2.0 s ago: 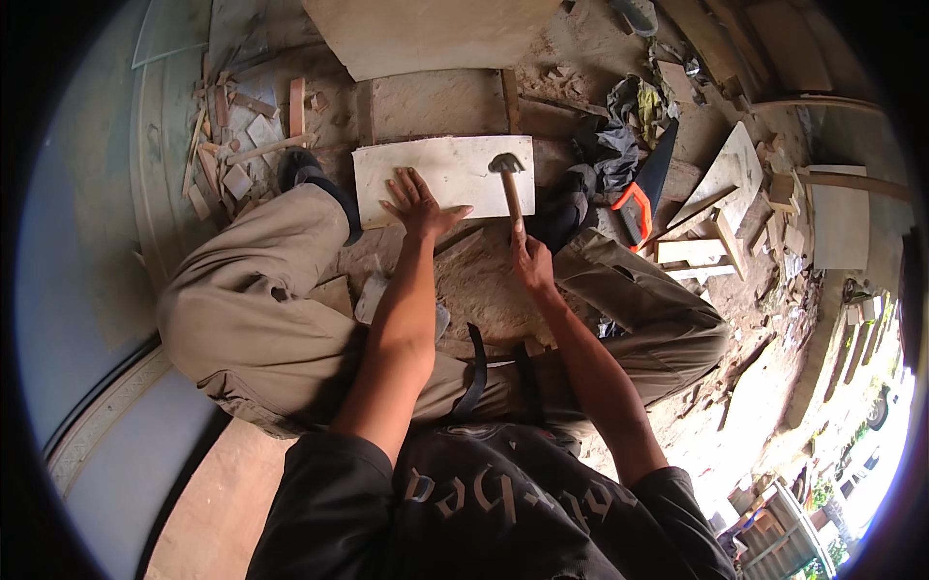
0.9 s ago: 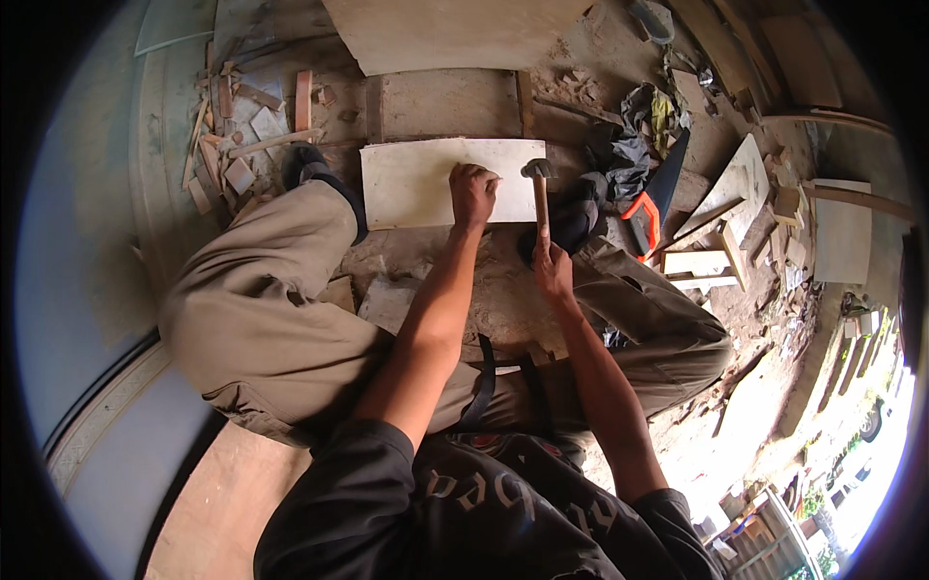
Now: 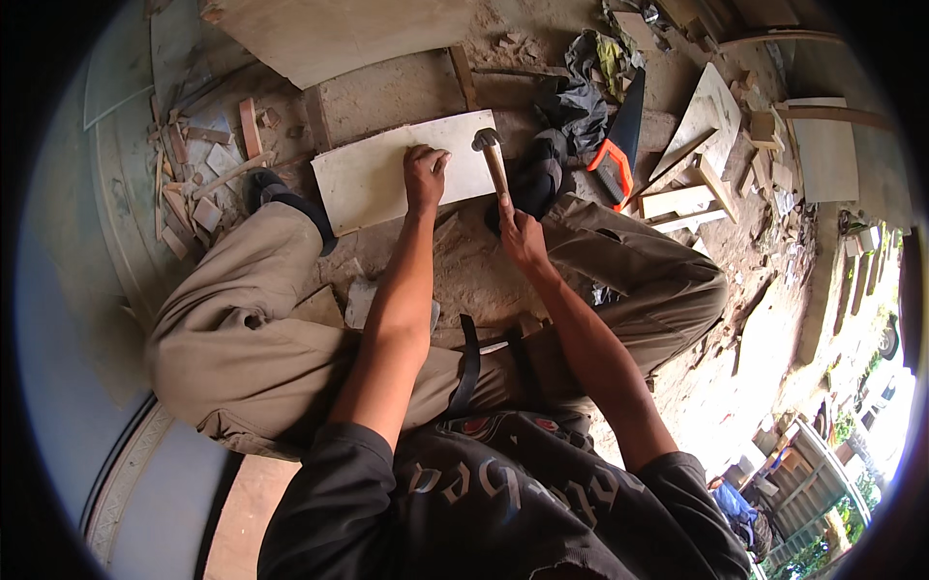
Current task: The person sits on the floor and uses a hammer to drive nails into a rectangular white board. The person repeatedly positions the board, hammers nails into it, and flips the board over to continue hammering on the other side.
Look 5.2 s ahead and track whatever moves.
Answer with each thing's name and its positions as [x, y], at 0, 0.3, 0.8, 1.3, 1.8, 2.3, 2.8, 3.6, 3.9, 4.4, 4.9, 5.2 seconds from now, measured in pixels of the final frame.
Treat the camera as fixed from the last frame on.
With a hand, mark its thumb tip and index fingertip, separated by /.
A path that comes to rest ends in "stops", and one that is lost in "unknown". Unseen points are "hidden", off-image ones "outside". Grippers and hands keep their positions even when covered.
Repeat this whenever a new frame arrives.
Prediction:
claw hammer with wooden handle: [496, 170] [483, 169] [472, 172] [475, 177] [473, 180] [477, 179] [481, 168] [488, 172] [477, 178] [491, 167] [481, 176] [483, 166]
left hand: [449, 157]/[444, 154] [448, 159]/[446, 156] [450, 161]/[446, 157] [450, 161]/[447, 158] [449, 165]/[440, 150] [445, 197]/[375, 169] stops
right hand: [504, 198]/[508, 229] [494, 201]/[501, 229] [486, 205]/[496, 230] [488, 205]/[498, 228] [487, 209]/[497, 229] [488, 208]/[495, 231] [488, 205]/[489, 222] [493, 207]/[489, 222] [490, 206]/[493, 226] [495, 207]/[491, 226] [492, 207]/[496, 228] [484, 210]/[480, 222]

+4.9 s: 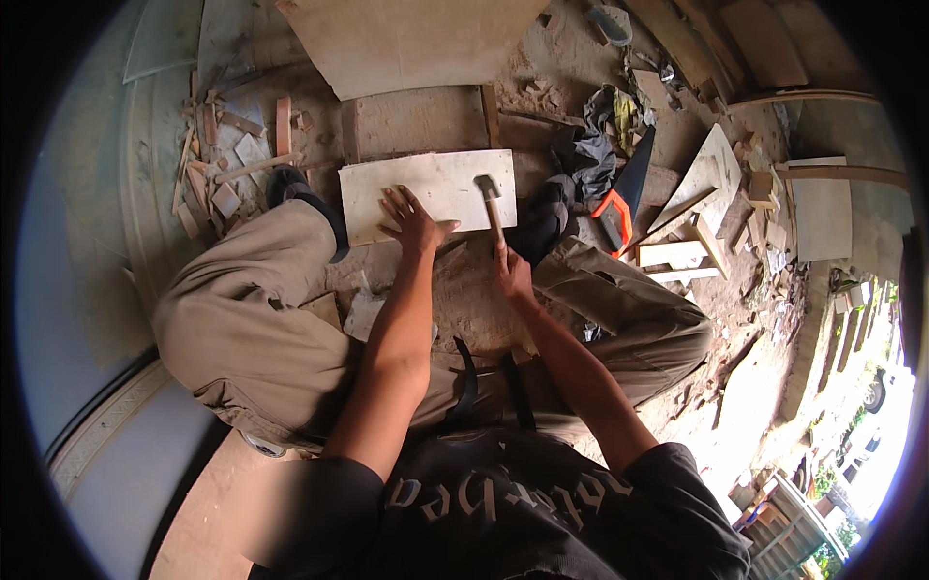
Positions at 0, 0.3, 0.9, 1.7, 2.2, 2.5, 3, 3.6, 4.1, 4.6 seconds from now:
claw hammer with wooden handle: [492, 210] [497, 200] [483, 208] [500, 195] [482, 211] [509, 209] [483, 215] [501, 207] [509, 202] [524, 199]
right hand: [499, 240]/[499, 261] [492, 241]/[486, 252] [495, 246]/[496, 262] [502, 239]/[498, 253] [496, 242]/[499, 261] [498, 242]/[496, 253] [498, 244]/[500, 263] [503, 236]/[502, 260] [496, 230]/[507, 251] [514, 227]/[524, 243]

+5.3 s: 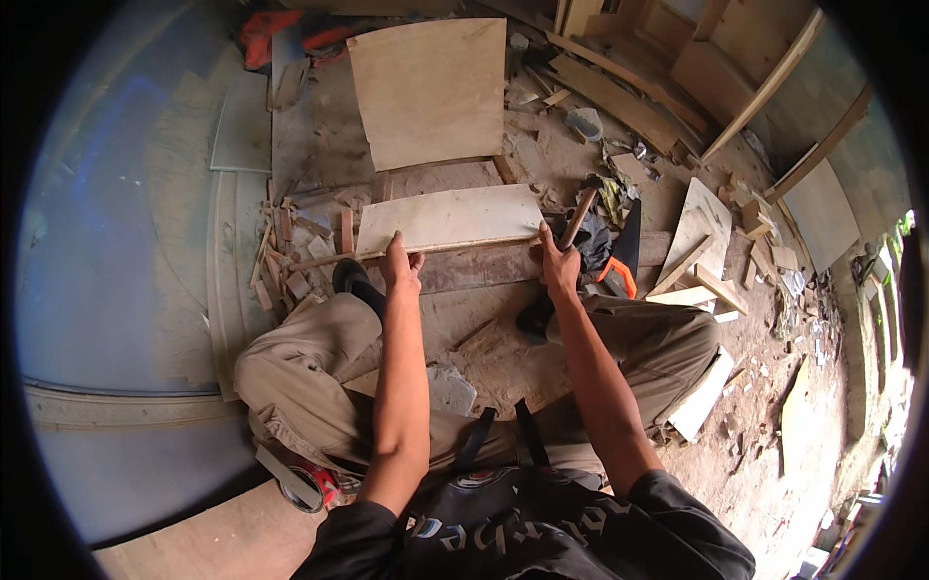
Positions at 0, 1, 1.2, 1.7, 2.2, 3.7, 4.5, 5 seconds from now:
claw hammer with wooden handle: [578, 220] [620, 153] [634, 69] [604, 149] [613, 170] [541, 76] [532, 183] [605, 73]
wooden chair frame with white board: [450, 219] [460, 182] [460, 108] [463, 47] [449, 75] outside outside [415, 3]
left hand: [404, 227]/[409, 236] [365, 200]/[378, 206] [323, 119]/[340, 142] [362, 31]/[313, 20] [495, 64]/[454, 58] [439, 6]/outside [440, 9]/outside [435, 17]/outside
right hand: [551, 227]/[554, 245] [580, 174]/[583, 189] [600, 92]/[595, 105] [570, 170]/[565, 190] [583, 191]/[580, 221] [541, 113]/[542, 132] [534, 203]/[536, 220] [566, 125]/[556, 129]

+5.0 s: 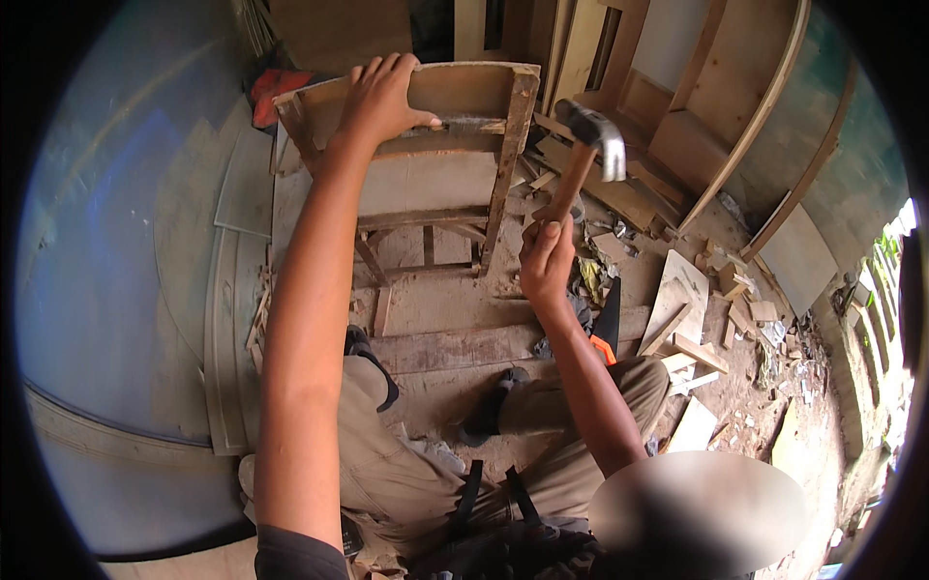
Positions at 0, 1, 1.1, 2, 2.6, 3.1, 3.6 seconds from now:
claw hammer with wooden handle: [575, 174] [513, 342] [514, 330] [562, 211] [540, 297] [617, 140] [628, 205]
wooden chair frame with white board: [414, 106] [423, 108] [418, 111] [419, 116] [419, 119] [431, 151] [425, 243]
right hand: [540, 226]/[531, 228] [512, 357]/[515, 370] [516, 350]/[517, 367] [537, 263]/[528, 269] [523, 327]/[527, 341] [550, 184]/[575, 179] [565, 237]/[585, 228]

